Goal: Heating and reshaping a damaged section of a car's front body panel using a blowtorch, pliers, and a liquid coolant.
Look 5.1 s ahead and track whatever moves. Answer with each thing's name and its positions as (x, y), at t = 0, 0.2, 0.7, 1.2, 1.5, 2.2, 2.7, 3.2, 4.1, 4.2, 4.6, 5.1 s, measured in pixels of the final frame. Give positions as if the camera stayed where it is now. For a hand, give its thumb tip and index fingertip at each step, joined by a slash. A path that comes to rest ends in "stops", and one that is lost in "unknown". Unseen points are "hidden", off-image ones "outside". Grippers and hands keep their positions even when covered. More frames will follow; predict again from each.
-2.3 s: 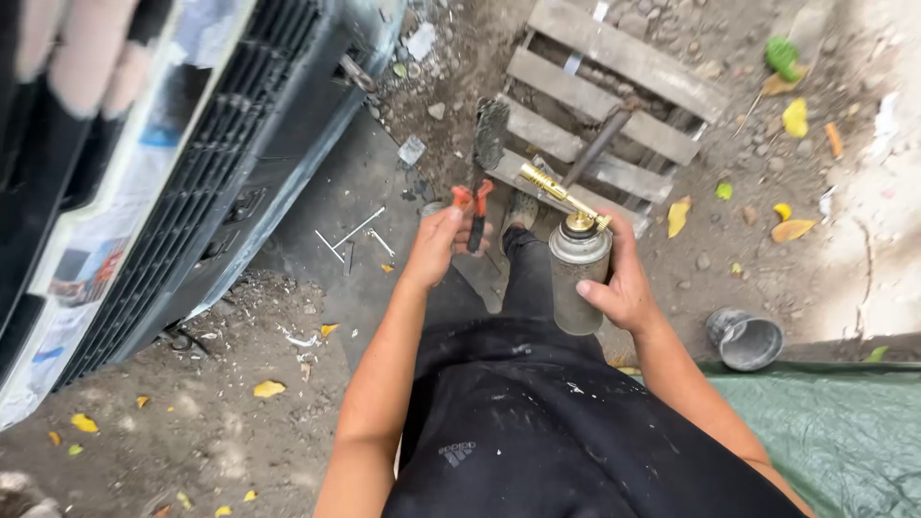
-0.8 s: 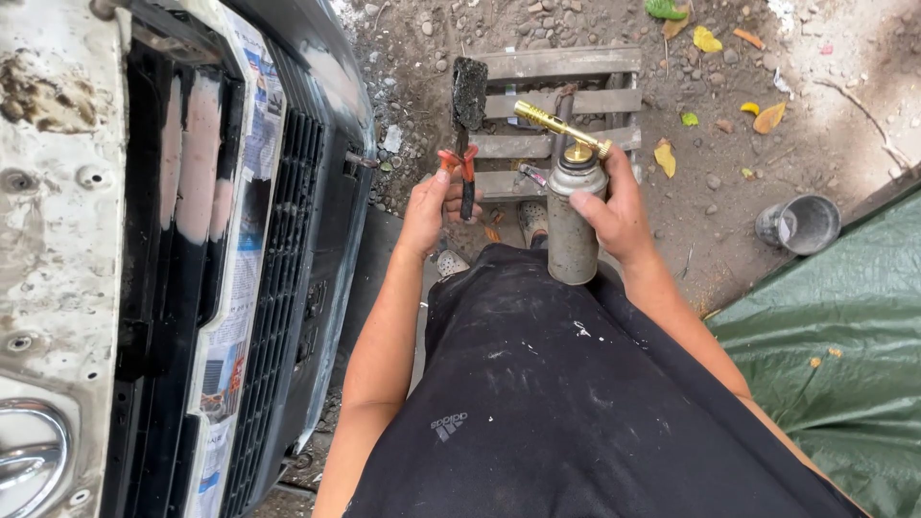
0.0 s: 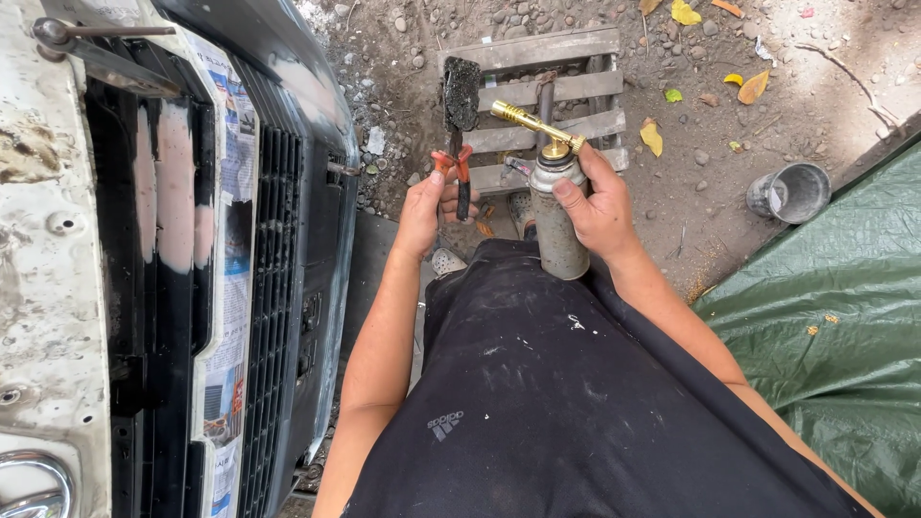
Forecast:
pliers with orange and black handles: (453, 163) (454, 161) (459, 163) (459, 161) (463, 160) (467, 162) (468, 154) (472, 147) (475, 147) (475, 147) (475, 147) (476, 139)
black charred patch piece: (460, 94) (460, 94) (471, 94) (472, 93) (476, 92) (483, 95) (483, 84) (487, 78) (491, 78) (491, 78) (493, 78) (488, 64)
left hand: (435, 171)/(460, 169) (436, 171)/(461, 168) (441, 169)/(466, 168) (441, 169)/(466, 167) (445, 167)/(470, 165) (448, 169)/(471, 167) (449, 161)/(474, 158) (454, 155)/(477, 153) (457, 155)/(479, 156) (458, 156)/(479, 157) (458, 155)/(481, 156) (455, 143)/(481, 146)
right hand: (555, 185)/(566, 142) (559, 182)/(576, 137) (570, 183)/(583, 150) (606, 162)/(618, 135) (606, 162)/(618, 142) (594, 165)/(608, 145) stops

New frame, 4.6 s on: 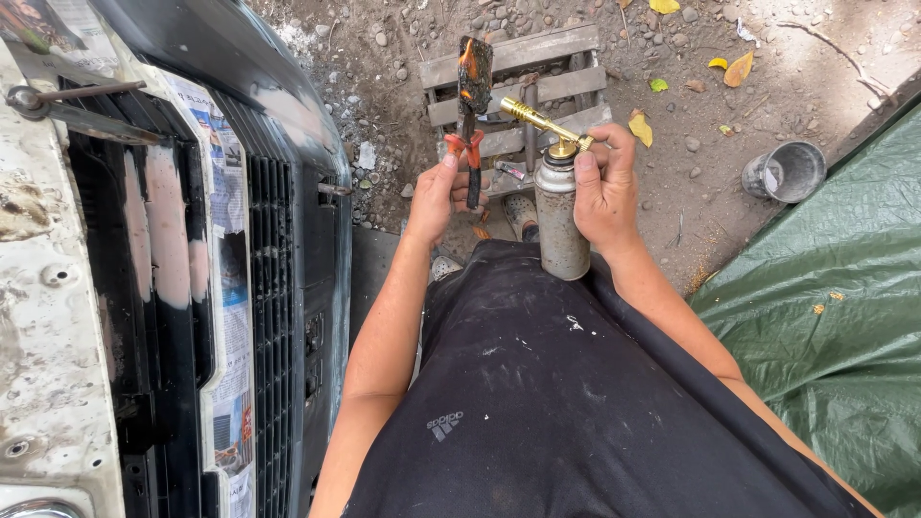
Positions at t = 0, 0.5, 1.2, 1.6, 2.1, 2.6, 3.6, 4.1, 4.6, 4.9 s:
black charred patch piece: (475, 75) (469, 61) (472, 59) (474, 58) (477, 70) (480, 92) (481, 97) (482, 95) (477, 65) (478, 57)

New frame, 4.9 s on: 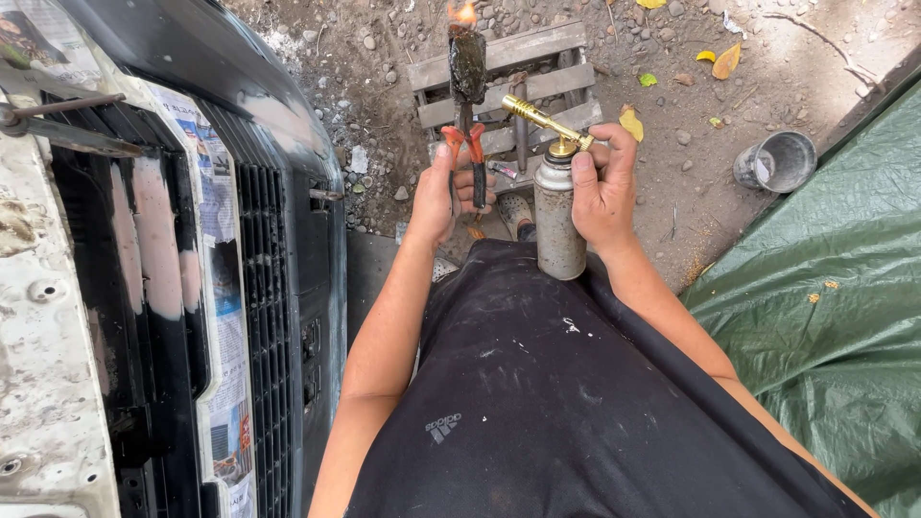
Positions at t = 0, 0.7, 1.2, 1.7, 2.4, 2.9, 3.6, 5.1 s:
pliers with orange and black handles: (463, 140) (466, 137) (465, 146) (460, 158) (460, 164) (460, 161) (460, 153) (469, 150)
black charred patch piece: (466, 65) (468, 63) (468, 75) (464, 88) (465, 95) (464, 91) (462, 81) (470, 81)
left hand: (441, 147)/(474, 151) (445, 145)/(472, 151) (440, 154)/(477, 159) (432, 163)/(478, 167) (432, 169)/(475, 172) (434, 166)/(474, 167) (438, 160)/(471, 161) (449, 158)/(484, 161)
right hand: (578, 157)/(594, 134) (576, 156)/(594, 135) (580, 155)/(597, 133) (585, 151)/(602, 130) (587, 152)/(604, 129) (585, 150)/(601, 127) (580, 154)/(597, 129) (547, 192)/(583, 132)

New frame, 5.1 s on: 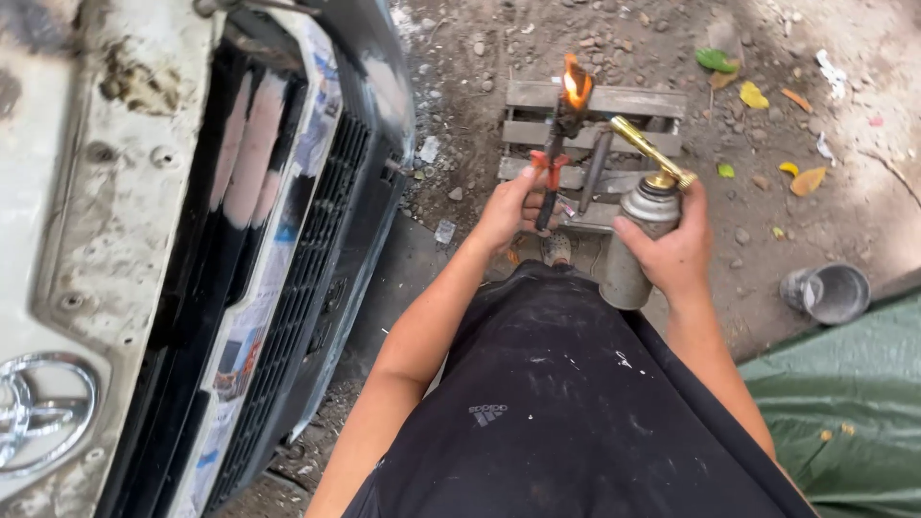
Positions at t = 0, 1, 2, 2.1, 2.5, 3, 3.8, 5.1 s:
gas canister blowtorch with brass nozzle: (642, 227) (634, 219) (628, 208) (628, 209) (624, 209) (628, 207) (630, 204) (645, 209)
black charred patch piece: (571, 102) (557, 100) (568, 88) (565, 87) (555, 84) (555, 87) (561, 89) (568, 98)
right hand: (618, 222)/(671, 176) (602, 222)/(654, 170) (595, 226)/(645, 169) (595, 226)/(646, 169) (593, 227)/(640, 171) (596, 224)/(644, 170) (597, 222)/(647, 167) (609, 217)/(667, 163)

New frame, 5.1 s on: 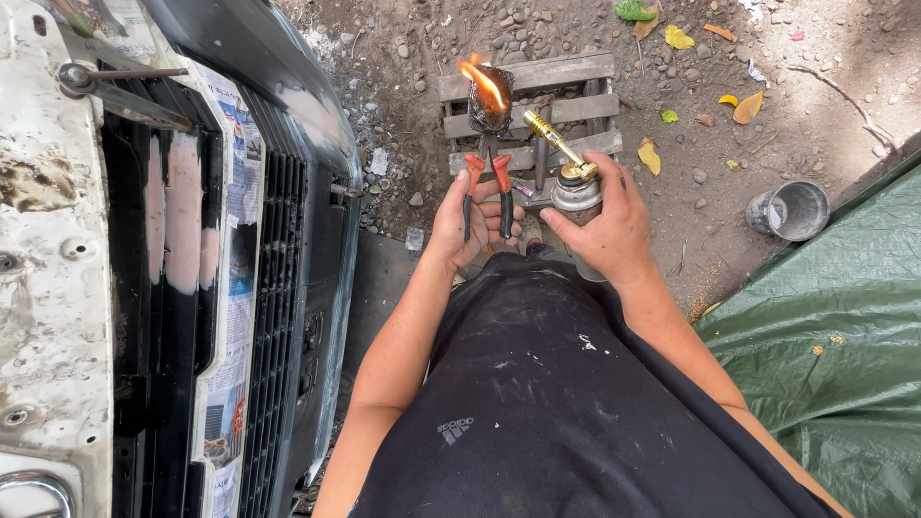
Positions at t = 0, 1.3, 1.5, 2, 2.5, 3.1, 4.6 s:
black charred patch piece: (489, 99) (496, 96) (495, 96) (494, 97) (499, 105) (505, 114) (501, 99)
right hand: (546, 215)/(590, 155) (536, 230)/(573, 166) (539, 228)/(577, 164) (541, 229)/(580, 165) (549, 223)/(594, 158) (556, 216)/(603, 152) (547, 236)/(584, 169)

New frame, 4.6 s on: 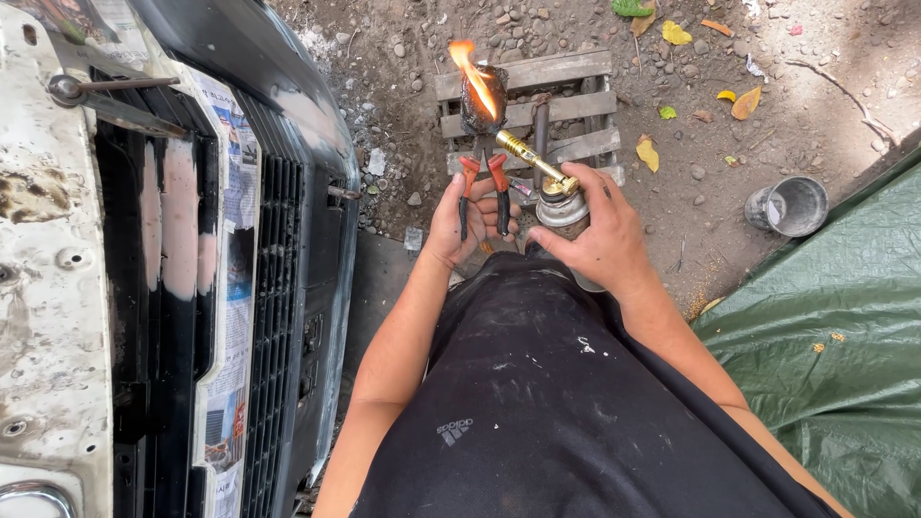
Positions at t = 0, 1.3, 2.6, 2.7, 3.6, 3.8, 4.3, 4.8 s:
gas canister blowtorch with brass nozzle: (561, 209) (571, 207) (575, 223) (576, 223) (604, 182) (603, 172) (594, 162) (594, 154)
pliers with orange and black handles: (484, 167) (488, 173) (477, 189) (471, 193) (467, 259) (446, 254) (261, 270) (176, 219)
black charred patch piece: (484, 99) (491, 107) (473, 123) (466, 128) (411, 205) (389, 215) (223, 191) hidden
left hand: (456, 173)/(508, 180) (460, 177)/(511, 187) (448, 194)/(500, 198) (444, 201)/(495, 203) (441, 286)/(506, 247) (435, 288)/(467, 234) (300, 267)/(239, 299) (221, 227)/(131, 260)
right hand: (535, 234)/(568, 165) (540, 227)/(578, 161) (604, 173)/(602, 164) (610, 171)/(606, 161) (579, 176)/(585, 120) (580, 171)/(579, 114) (570, 160)/(567, 102) (567, 151)/(570, 92)

